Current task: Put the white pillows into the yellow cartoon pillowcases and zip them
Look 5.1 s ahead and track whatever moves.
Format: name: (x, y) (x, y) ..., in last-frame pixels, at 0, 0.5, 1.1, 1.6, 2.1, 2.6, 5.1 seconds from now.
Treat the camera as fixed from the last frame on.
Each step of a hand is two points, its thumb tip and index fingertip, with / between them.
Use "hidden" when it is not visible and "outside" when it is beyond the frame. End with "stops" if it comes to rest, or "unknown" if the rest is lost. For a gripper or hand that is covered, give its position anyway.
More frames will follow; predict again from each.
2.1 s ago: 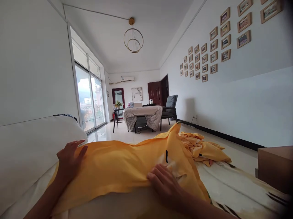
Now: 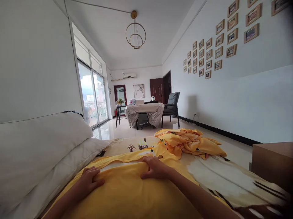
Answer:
yellow cartoon pillowcase: (128, 192) (123, 184) (134, 201) (133, 202) (130, 192) (129, 171) (129, 193)
white pillow: (121, 164) (126, 167) (131, 170) hidden hidden hidden hidden
left hand: (103, 179)/(97, 181) (97, 144)/(96, 150) (110, 172)/(105, 177) (102, 169)/(101, 176) (86, 147)/(85, 154) (103, 189)/(97, 196) unknown
right hand: (143, 179)/(143, 167) (144, 137)/(146, 142) (157, 171)/(157, 173) (159, 163)/(160, 167) (170, 147)/(170, 147) (169, 168)/(167, 156) (227, 146)/(221, 143)

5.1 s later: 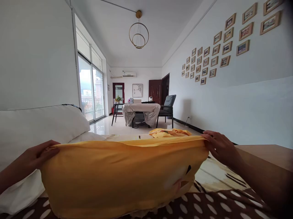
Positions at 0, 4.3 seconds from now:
right hand: (204, 141)/(201, 139) (174, 156)/(174, 156)

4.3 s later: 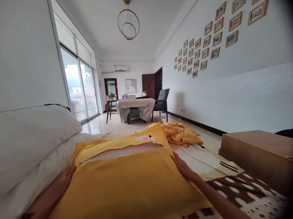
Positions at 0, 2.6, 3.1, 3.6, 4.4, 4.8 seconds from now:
yellow cartoon pillowcase: (126, 176) (122, 186) (123, 184) (121, 187) (129, 196) (110, 161)
white pillow: (126, 151) hidden (119, 149) (124, 151) (123, 164) (120, 196)
right hand: (172, 150)/(171, 151) (191, 175)/(188, 167) (143, 154)/(141, 149) (146, 158)/(147, 158) (158, 176)/(156, 177) (172, 151)/(176, 140)

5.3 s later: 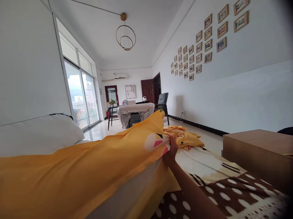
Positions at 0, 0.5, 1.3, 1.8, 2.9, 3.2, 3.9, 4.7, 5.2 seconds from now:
yellow cartoon pillowcase: (96, 170) (114, 158) (146, 191) (135, 158) stops
white pillow: (128, 198) (119, 184) (125, 173) (114, 169) (118, 171) (118, 171) (116, 173) (115, 174) (117, 172)
right hand: (163, 142)/(165, 136) (165, 143)/(163, 141) (163, 155)/(164, 156) (162, 146)/(158, 144) (165, 147)/(163, 143) stops

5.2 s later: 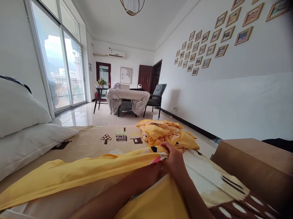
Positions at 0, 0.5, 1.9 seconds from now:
white pillow: (73, 198) (73, 202) (79, 200)
left hand: (165, 172)/(163, 172) (161, 172)/(166, 172) (159, 174)/(160, 176)
right hand: (162, 155)/(158, 148) (163, 155)/(160, 152) (161, 156)/(160, 157)

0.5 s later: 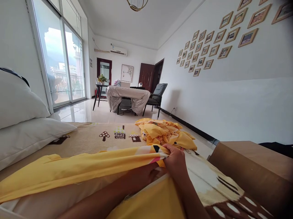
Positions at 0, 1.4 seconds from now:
left hand: (159, 171)/(163, 172) (156, 174)/(157, 176)

